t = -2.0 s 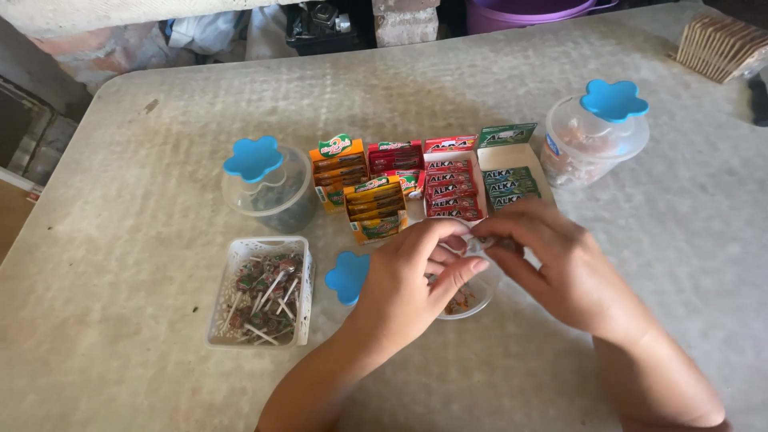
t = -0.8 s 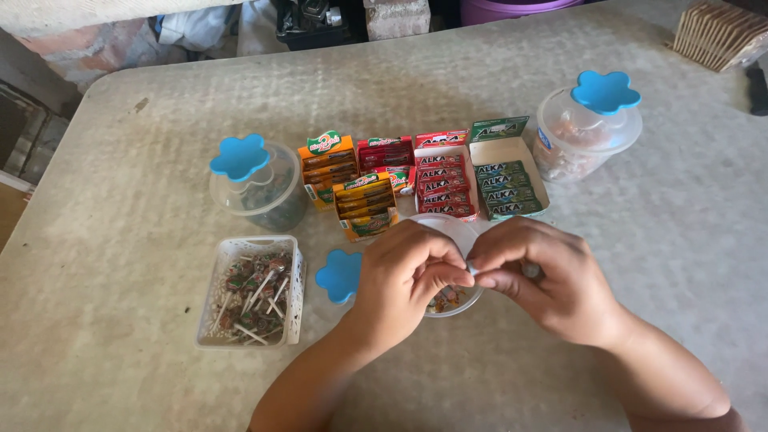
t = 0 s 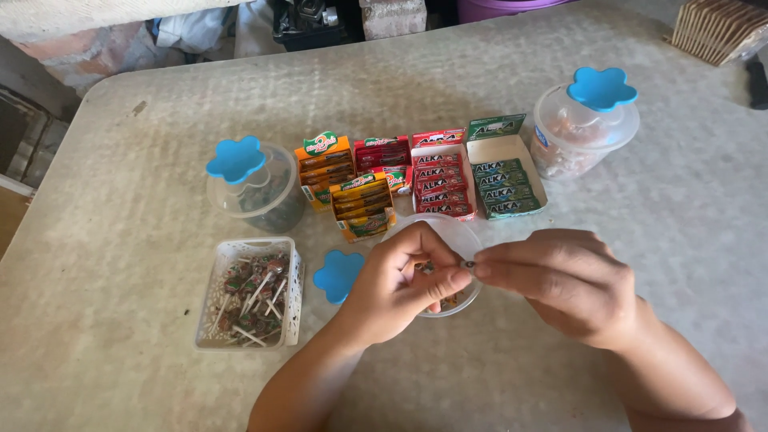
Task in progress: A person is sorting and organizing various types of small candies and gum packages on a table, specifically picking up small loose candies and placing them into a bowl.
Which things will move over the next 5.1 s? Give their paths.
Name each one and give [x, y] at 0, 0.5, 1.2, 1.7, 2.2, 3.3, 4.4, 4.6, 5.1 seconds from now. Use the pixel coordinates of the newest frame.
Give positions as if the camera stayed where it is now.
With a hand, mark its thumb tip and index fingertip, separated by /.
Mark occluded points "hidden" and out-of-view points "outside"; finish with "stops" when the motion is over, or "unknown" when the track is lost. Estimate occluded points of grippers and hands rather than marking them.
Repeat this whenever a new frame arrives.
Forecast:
clear plastic candy tub: [434, 266] [434, 266] [434, 266] [434, 266] [434, 266] [434, 266] [434, 266] [434, 266] [436, 221]
small pastel wrapped candy: [469, 265] [478, 275] [457, 253] [438, 245] hidden hidden hidden hidden hidden
small pastel wrapped candy: hidden hidden hidden [517, 223] [480, 260] [461, 261] hidden hidden hidden
left hand: [464, 278]/[450, 269] [470, 293]/[456, 293] [455, 261]/[444, 245] [443, 255]/[424, 234] [472, 263]/[461, 247] [446, 252]/[447, 261] [417, 238]/[425, 229] [387, 231]/[383, 227] [369, 243]/[344, 241]
right hand: [501, 274]/[490, 268] [496, 270]/[500, 261] [481, 252]/[484, 241] [491, 241]/[489, 185] [468, 279]/[480, 194] [473, 294]/[484, 283] [493, 239]/[487, 195] [495, 258]/[503, 182] [467, 271]/[484, 239]

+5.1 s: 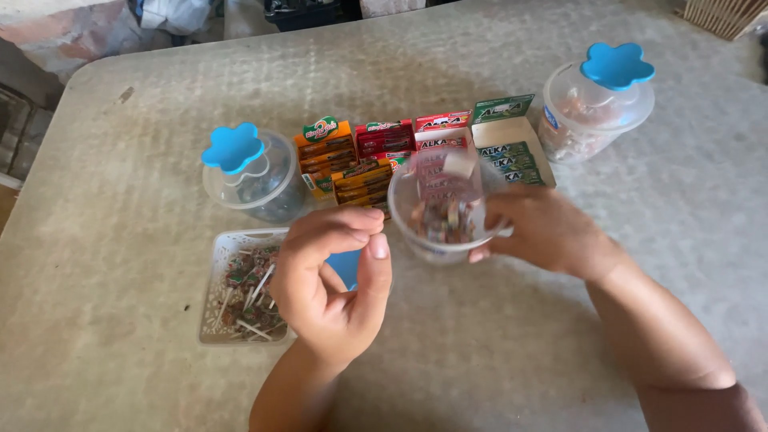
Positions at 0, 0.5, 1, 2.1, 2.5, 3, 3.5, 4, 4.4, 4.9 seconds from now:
clear plastic candy tub: [446, 209] [460, 239] [459, 273] [471, 272] [471, 272] [463, 280] [468, 287] [466, 287] [487, 288] [659, 206]
clear lid with blue flower knob: [346, 266] [346, 266] [346, 266] [365, 280] [369, 288] [463, 261] [472, 274] [471, 276] [494, 273] [685, 184]
left hand: [378, 234]/[354, 234] [384, 227]/[360, 218] [412, 214]/[395, 199] [366, 287]/[353, 254] [366, 314]/[337, 285] [465, 320]/[422, 238] [455, 326]/[413, 256] [451, 327]/[409, 262] [457, 323]/[423, 262] [465, 317]/[466, 309]
right hand: [476, 258]/[493, 225] [506, 289]/[501, 245] [520, 304]/[472, 243] [572, 344]/[532, 264] [525, 338]/[500, 236] [490, 331]/[482, 218] [491, 340]/[516, 248] [493, 336]/[507, 252] [499, 334]/[536, 253] [623, 231]/[739, 188]

